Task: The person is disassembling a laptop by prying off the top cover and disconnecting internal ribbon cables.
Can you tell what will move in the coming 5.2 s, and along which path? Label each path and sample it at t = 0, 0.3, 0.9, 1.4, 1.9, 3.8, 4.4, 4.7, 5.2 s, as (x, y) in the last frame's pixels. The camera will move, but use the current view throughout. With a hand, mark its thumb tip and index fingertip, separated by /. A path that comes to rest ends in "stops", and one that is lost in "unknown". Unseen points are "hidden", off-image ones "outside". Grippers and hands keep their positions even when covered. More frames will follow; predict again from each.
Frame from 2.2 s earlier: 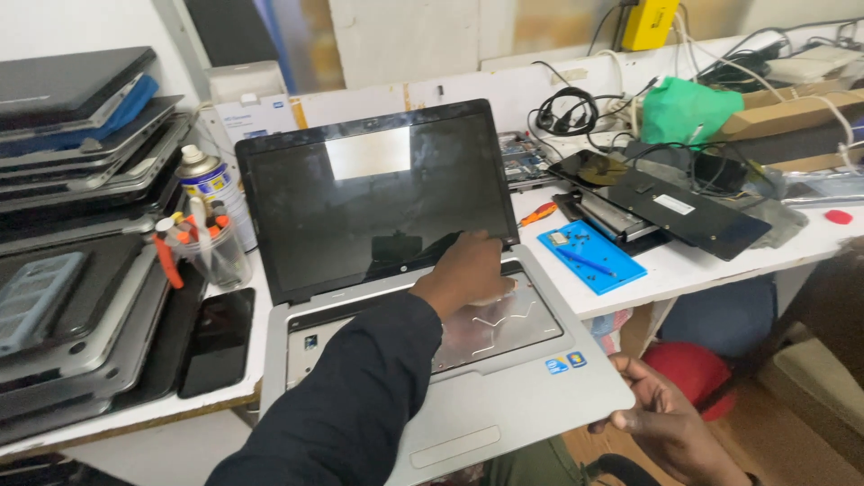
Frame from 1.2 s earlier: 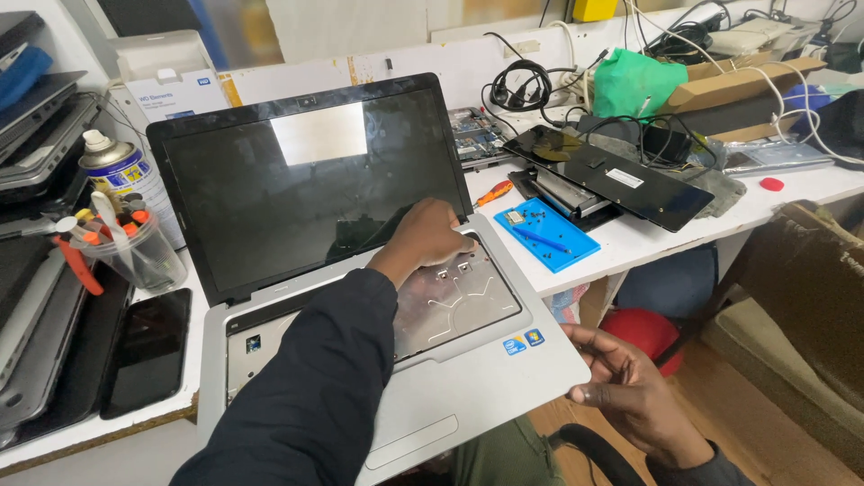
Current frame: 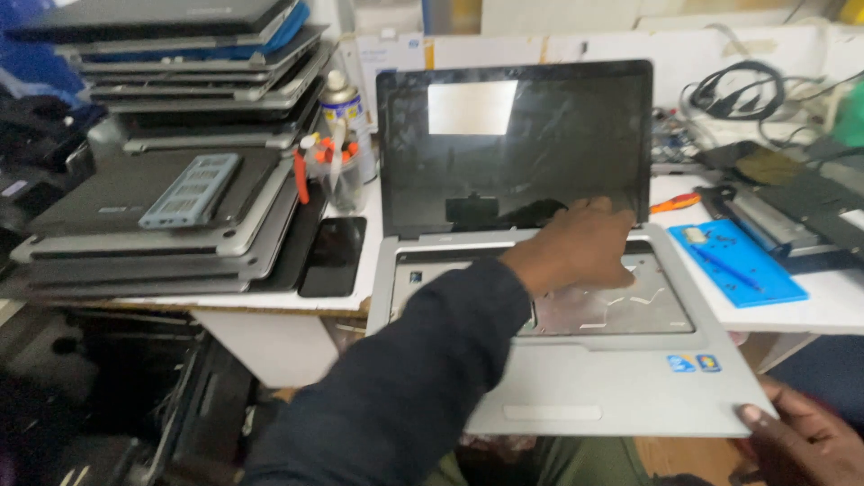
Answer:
silver laptop top cover: (553, 335) (549, 339) (552, 330) (551, 328) (560, 318) (600, 103) (618, 112) (616, 116) (624, 124)
left hand: (629, 282)/(619, 246) (408, 392)/(359, 285) (411, 427)/(364, 363) (397, 422)/(345, 358) (389, 423)/(341, 369) (389, 399)/(366, 358) (396, 385)/(374, 338) (393, 378)/(367, 338) (385, 352)/(362, 311)
right hand: (743, 415)/(726, 393) (761, 423)/(735, 395) (743, 406)/(749, 381) (752, 403)/(747, 354) (770, 373)/(762, 347) outside outside outside outside

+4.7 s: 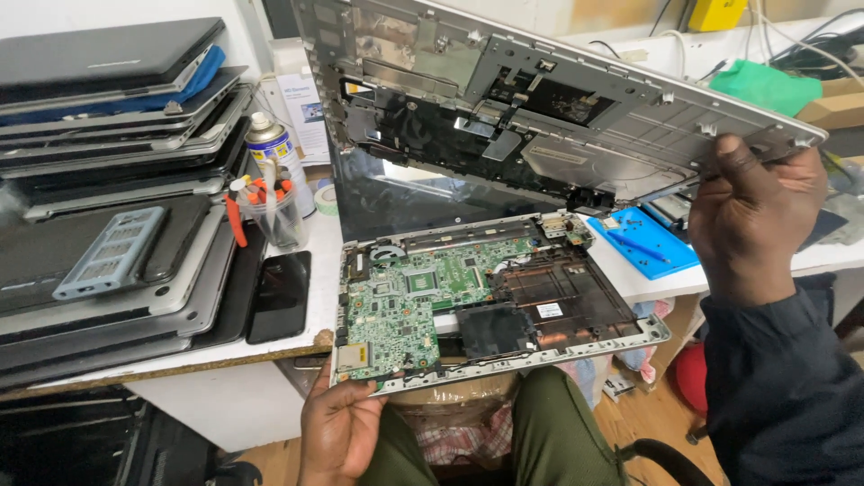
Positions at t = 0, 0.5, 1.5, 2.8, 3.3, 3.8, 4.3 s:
open laptop with black screen: (459, 238) (458, 235) (458, 237) (463, 226) (472, 221) stops
silver laptop top cover: (520, 115) (527, 121) (531, 117) (552, 121) (556, 100) (586, 66) (593, 13)
left hand: (365, 387)/(333, 357) (354, 357)/(326, 326) (361, 364)/(334, 320) (339, 294)/(321, 272) (329, 285)/(307, 268) (402, 252)/(336, 195) (472, 139)/(443, 107)
right hand: (717, 137)/(753, 109) (723, 146)/(750, 149) (705, 153)/(733, 166) (730, 164)/(764, 188) (782, 146)/(793, 156) (820, 133)/(807, 91) (773, 138)/(771, 112)

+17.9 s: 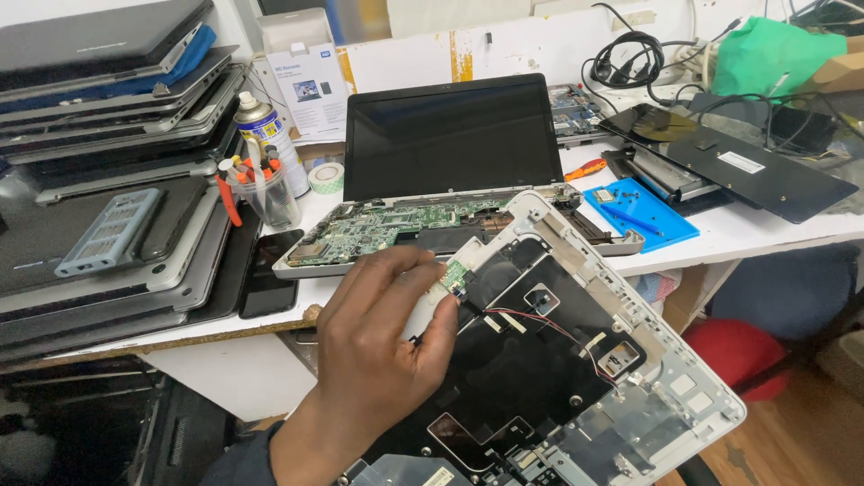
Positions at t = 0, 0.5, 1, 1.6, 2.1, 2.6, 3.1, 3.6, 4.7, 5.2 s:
silver laptop top cover: (533, 385) (503, 430) (493, 474) outside (491, 485) (506, 475) outside stops
left hand: (449, 294)/(440, 274) (447, 325)/(456, 322) (494, 361)/(492, 374) (507, 366)/(491, 389) (505, 366)/(498, 383) (504, 366)/(503, 381) (510, 367)/(494, 386) (505, 373)/(500, 381) (493, 368)/(509, 374) (499, 365)/(498, 387)

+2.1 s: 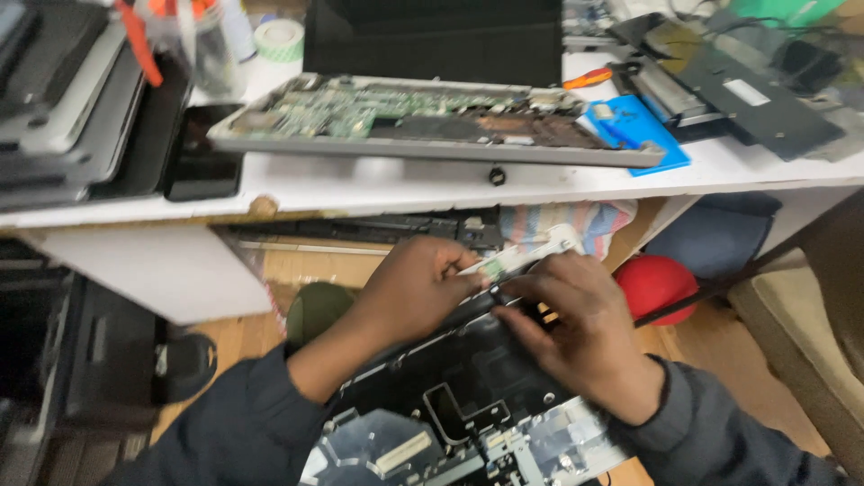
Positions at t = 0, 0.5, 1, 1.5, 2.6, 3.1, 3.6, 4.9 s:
silver laptop top cover: (462, 394) (477, 385) (461, 397) stops
right hand: (494, 309)/(505, 291) (489, 299)/(507, 295) (492, 302)/(504, 303) (487, 302)/(505, 304) (491, 300)/(503, 302) (494, 303)/(506, 306) (490, 300)/(508, 308) (500, 313)/(508, 299)

